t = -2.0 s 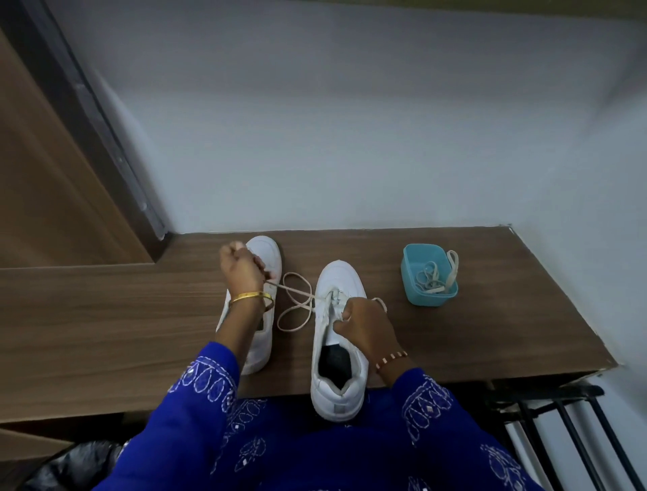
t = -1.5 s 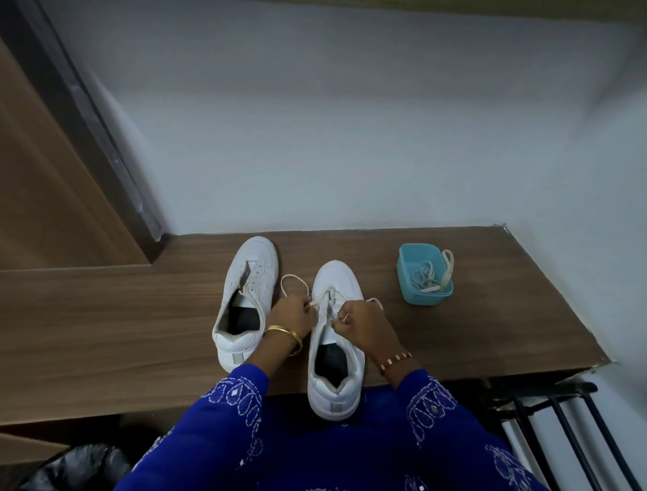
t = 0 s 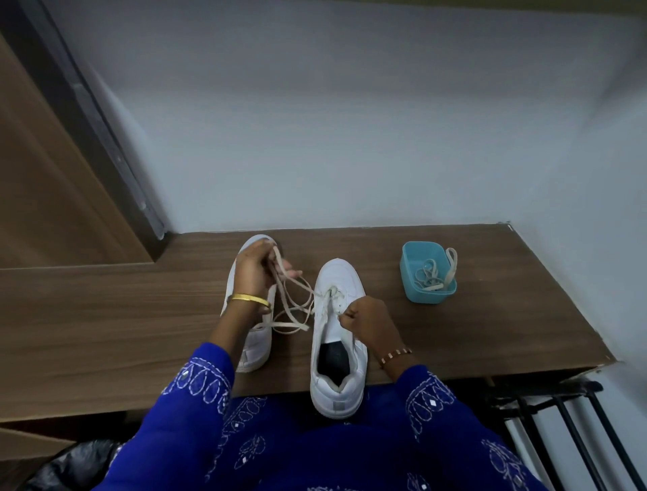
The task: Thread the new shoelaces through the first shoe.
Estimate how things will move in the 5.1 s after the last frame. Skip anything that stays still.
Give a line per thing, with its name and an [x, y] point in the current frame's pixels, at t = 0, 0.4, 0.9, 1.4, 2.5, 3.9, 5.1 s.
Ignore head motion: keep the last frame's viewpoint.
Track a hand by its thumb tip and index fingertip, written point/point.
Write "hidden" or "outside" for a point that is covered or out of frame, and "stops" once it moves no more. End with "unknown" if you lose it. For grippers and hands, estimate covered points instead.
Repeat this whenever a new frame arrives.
cream shoelace: [294, 295] [309, 291] [310, 298] [327, 296] [305, 298] [346, 285] [334, 249]
left hand: [271, 245]/[274, 256] [316, 301]/[311, 299] [304, 305]/[301, 306] [320, 293]/[312, 306] [304, 229]/[317, 233] [325, 278]/[320, 287] [296, 294]/[310, 293]
right hand: [342, 316]/[359, 325] [345, 314]/[362, 325] [351, 311]/[359, 325] [360, 314]/[361, 322] [349, 302]/[353, 300] [378, 224]/[367, 232] [361, 210]/[355, 204]

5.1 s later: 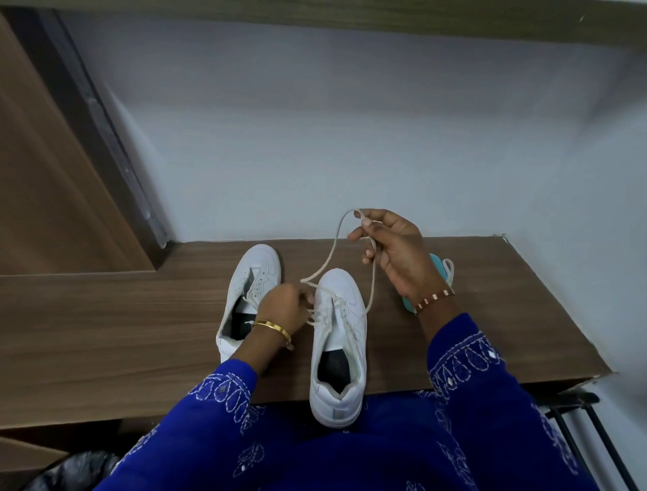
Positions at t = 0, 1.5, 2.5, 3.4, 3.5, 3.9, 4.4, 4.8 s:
cream shoelace: [334, 258] [337, 297] [324, 304] [292, 310] stops
left hand: [296, 302]/[310, 301] [330, 291]/[340, 290] [325, 298]/[325, 304] [333, 299]/[333, 303] [333, 302]/[335, 308] [338, 304]/[340, 313] stops
right hand: [361, 220]/[355, 215] [345, 289]/[344, 292] [335, 326]/[343, 315] [359, 331]/[356, 325] stops

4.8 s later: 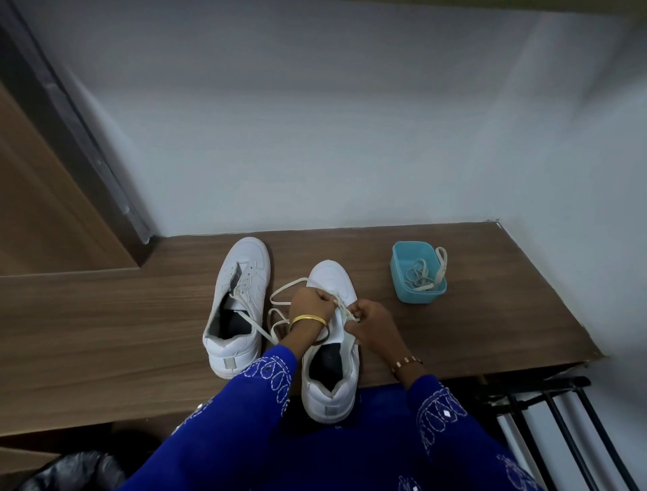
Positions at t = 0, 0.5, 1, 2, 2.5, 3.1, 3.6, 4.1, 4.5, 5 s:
cream shoelace: [283, 301] [280, 301] [347, 296] [347, 297] [322, 295] [366, 298] [369, 303] [371, 297] [375, 282] [364, 258]
left hand: [329, 300]/[331, 306] [324, 301]/[332, 305] [330, 318]/[320, 304] [336, 332]/[314, 306] [338, 338]/[307, 299] [338, 334]/[313, 299] [337, 333]/[315, 297] [335, 329]/[313, 296] [333, 320]/[314, 292] [326, 311]/[307, 323]
right hand: [347, 324]/[346, 316] [344, 302]/[343, 306] [439, 261]/[430, 259] [438, 253]/[425, 266] [347, 305]/[345, 305] [385, 262]/[391, 261] [377, 286]/[371, 297] [383, 265]/[385, 285] [398, 230]/[391, 248] [383, 197]/[364, 193]

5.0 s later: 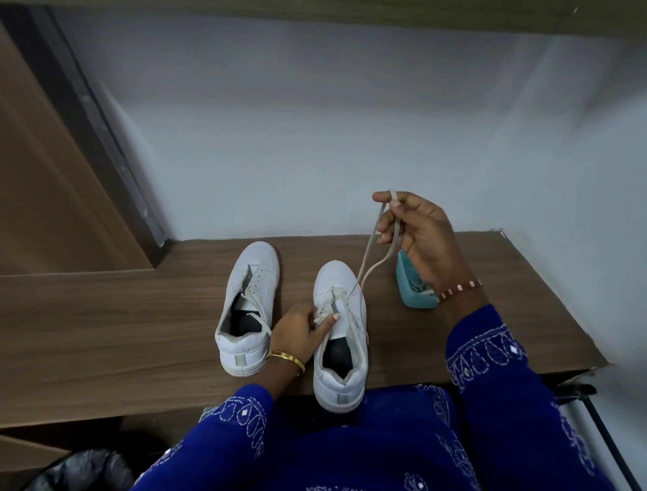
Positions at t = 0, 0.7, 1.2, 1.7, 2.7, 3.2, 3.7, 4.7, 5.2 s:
cream shoelace: [372, 258] [368, 251] [385, 265] [347, 273] [355, 290] [339, 298] [331, 303] [332, 304] [300, 299]
left hand: [334, 312]/[316, 323] [348, 305]/[355, 287] [381, 307]/[380, 290] [343, 254]/[346, 256] [340, 310]/[328, 306] [308, 311]/[315, 314] [309, 311]/[315, 322] [312, 302]/[318, 307] [221, 249]/[228, 246]
right hand: [390, 202]/[372, 197] [370, 205]/[356, 189] [398, 203]/[391, 184] [372, 273]/[368, 297] [371, 300]/[369, 294] [356, 307]/[348, 304] [332, 307]/[335, 310] [334, 315]/[340, 298] [343, 323]/[348, 315]

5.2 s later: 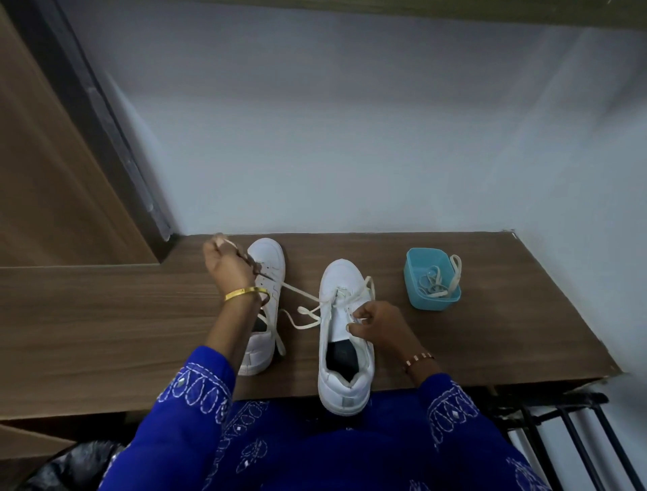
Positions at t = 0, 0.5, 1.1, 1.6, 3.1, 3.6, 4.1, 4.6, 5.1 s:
cream shoelace: [306, 300] [345, 300] [300, 293] [328, 309] [310, 349] [297, 335] [313, 308] [318, 274] [337, 289]
left hand: [226, 247]/[233, 244] [319, 308]/[315, 314] [246, 213]/[254, 225] [326, 305]/[325, 294] [320, 305]/[319, 306] [314, 270]/[312, 297] [305, 239]/[319, 237] [273, 251]/[280, 246] [334, 263]/[334, 289]
right hand: [350, 325]/[354, 316] [349, 324]/[354, 319] [349, 323]/[355, 320] [351, 322]/[356, 320] [351, 322]/[356, 323] [349, 322]/[357, 327] [299, 323]/[300, 311] [395, 251]/[396, 267] [351, 269]/[353, 279]

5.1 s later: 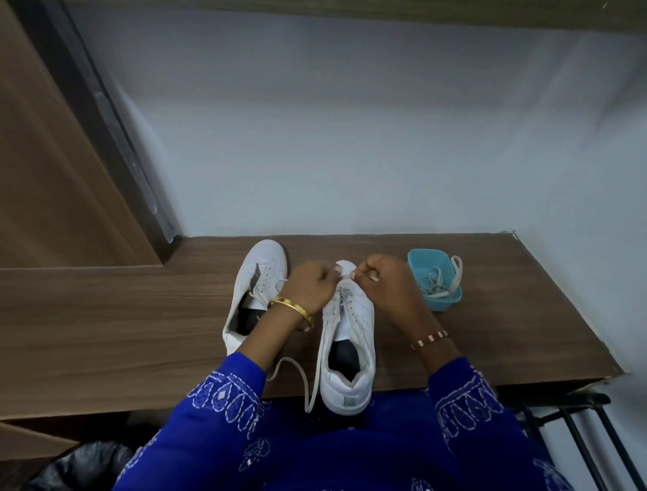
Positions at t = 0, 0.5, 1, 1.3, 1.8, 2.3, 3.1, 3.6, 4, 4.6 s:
cream shoelace: [339, 289] [341, 281] [341, 296] [334, 300] [335, 301] [298, 302] [297, 300] [298, 301] [300, 300] [372, 299]
left hand: [336, 263]/[336, 289] [320, 262]/[321, 283] [344, 280]/[341, 297] [328, 286]/[336, 297] [338, 293]/[338, 306] [347, 298]/[343, 302] [345, 303]/[347, 317] [346, 305]/[348, 311] [345, 300]/[346, 308] [349, 312]/[336, 297]
right hand: [352, 268]/[355, 279] [381, 276]/[370, 275] [355, 286]/[354, 285] [363, 284]/[365, 285] [359, 323]/[356, 311] [366, 323]/[362, 315] [367, 324]/[364, 314] [365, 325]/[363, 316] [367, 305]/[360, 307] [471, 272]/[463, 272]

